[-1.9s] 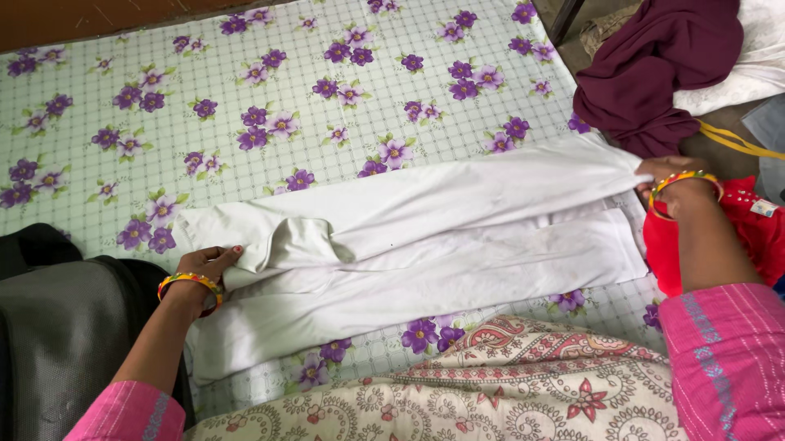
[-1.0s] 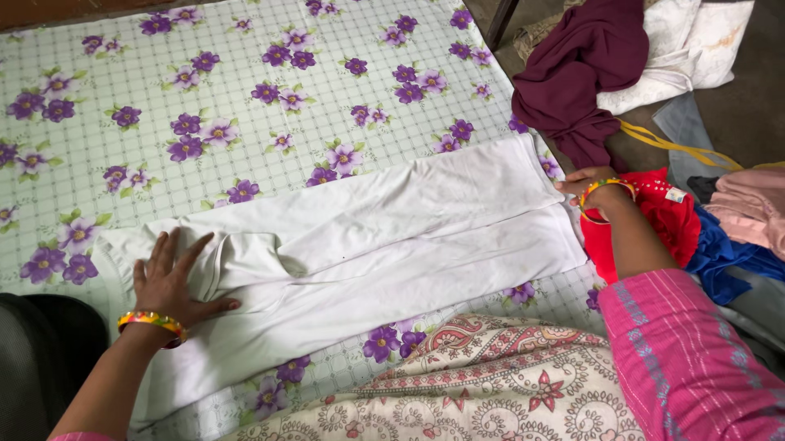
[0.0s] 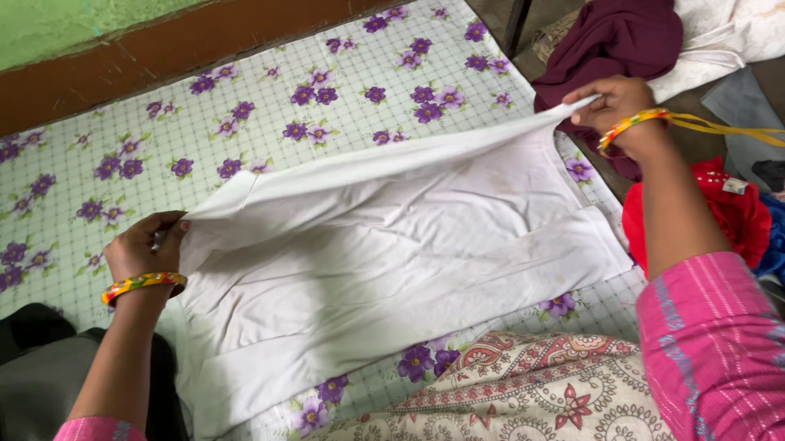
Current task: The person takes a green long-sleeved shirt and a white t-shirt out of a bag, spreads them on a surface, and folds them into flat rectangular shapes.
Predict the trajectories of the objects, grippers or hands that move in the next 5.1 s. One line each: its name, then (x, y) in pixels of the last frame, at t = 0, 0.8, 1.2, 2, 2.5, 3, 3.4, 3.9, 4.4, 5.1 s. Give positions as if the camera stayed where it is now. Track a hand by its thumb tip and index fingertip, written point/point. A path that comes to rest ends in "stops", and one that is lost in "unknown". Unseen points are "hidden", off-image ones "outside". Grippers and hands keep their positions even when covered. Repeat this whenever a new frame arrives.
white t-shirt: (399, 251) (387, 272) (399, 264) (385, 282) (387, 283) (407, 269) (421, 256) (331, 297) (356, 273) (356, 273)
left hand: (185, 226)/(178, 217) (207, 266)/(207, 254) (187, 237)/(184, 232) (234, 309)/(226, 291) (269, 301)/(235, 264) (222, 304)/(192, 276) (79, 380)/(101, 366) (119, 343)/(131, 335) (205, 354)/(192, 344) (354, 372)/(339, 316)
right hand: (574, 118)/(570, 99) (539, 175)/(530, 166) (558, 129)/(555, 130) (528, 221)/(527, 195) (440, 251)/(443, 193) (542, 217)/(589, 201) (557, 208)/(589, 180) (268, 289)/(267, 233) (421, 319)/(430, 283) (389, 318)/(438, 248)

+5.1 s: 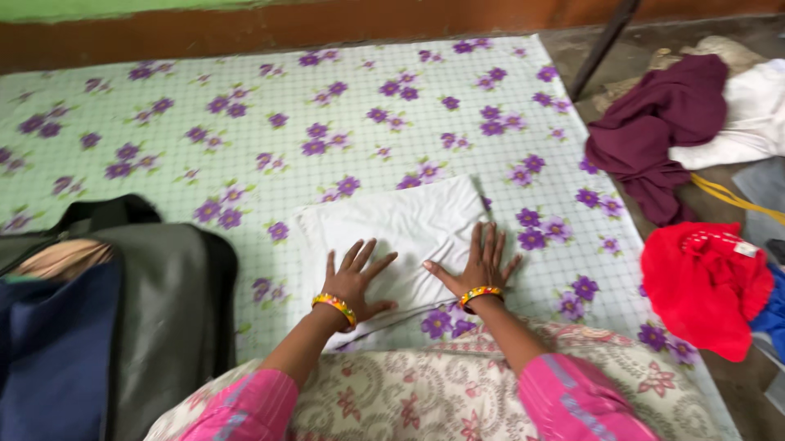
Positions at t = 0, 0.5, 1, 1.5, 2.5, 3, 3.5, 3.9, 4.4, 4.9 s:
white t-shirt: (399, 251) (374, 250) (374, 252) (399, 248) stops
left hand: (388, 300)/(388, 252) (458, 185)/(446, 159) (467, 166)/(456, 150) (395, 235)/(383, 198) (391, 271)/(354, 234) (385, 269)/(348, 234) (383, 267)/(347, 231) (382, 268)/(347, 231) (382, 266)/(347, 230) (382, 259)/(350, 231)
right hand: (427, 266)/(482, 221) (443, 243)/(508, 217) (451, 247)/(512, 218) (448, 246)/(510, 218) (438, 232)/(465, 205) (433, 231)/(445, 200) (419, 227)/(421, 191) (403, 244)/(401, 203) (421, 226)/(428, 188) (422, 236)/(437, 195)

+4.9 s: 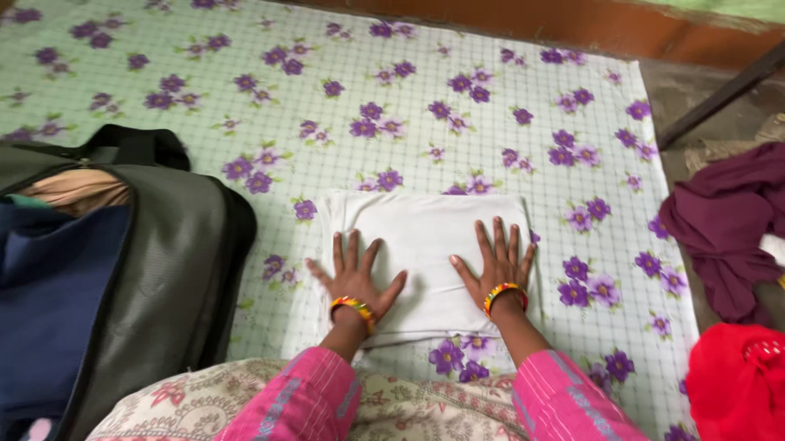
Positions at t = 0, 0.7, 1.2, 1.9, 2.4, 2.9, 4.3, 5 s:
white t-shirt: (423, 263) (423, 263) (423, 259) (369, 253) (418, 274) (443, 267) (426, 275) (447, 238)
left hand: (408, 274)/(380, 234) (380, 231)/(356, 195) (337, 245)/(300, 254) (346, 237)/(328, 261) (382, 279)/(368, 291) (395, 225)/(375, 220) (393, 238)/(374, 205) (385, 219)/(380, 195)
right hand: (454, 257)/(482, 217) (449, 259)/(475, 219) (508, 249)/(540, 239) (337, 277)/(340, 256) (459, 268)/(474, 249) (502, 262)/(516, 268) (463, 270)/(508, 244) (508, 245)/(523, 225)

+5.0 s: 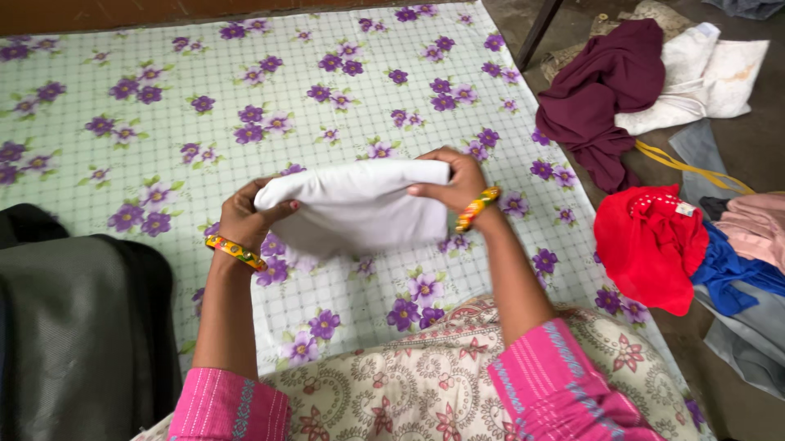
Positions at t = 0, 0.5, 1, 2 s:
white t-shirt: (358, 208) (368, 249) (368, 244) (361, 248)
left hand: (296, 211)/(284, 192) (349, 230)/(335, 203) (366, 264)/(347, 221) (308, 270)/(282, 248)
right hand: (412, 195)/(420, 173) (378, 236)/(382, 197) (356, 272)/(360, 215) (351, 299)/(352, 228)

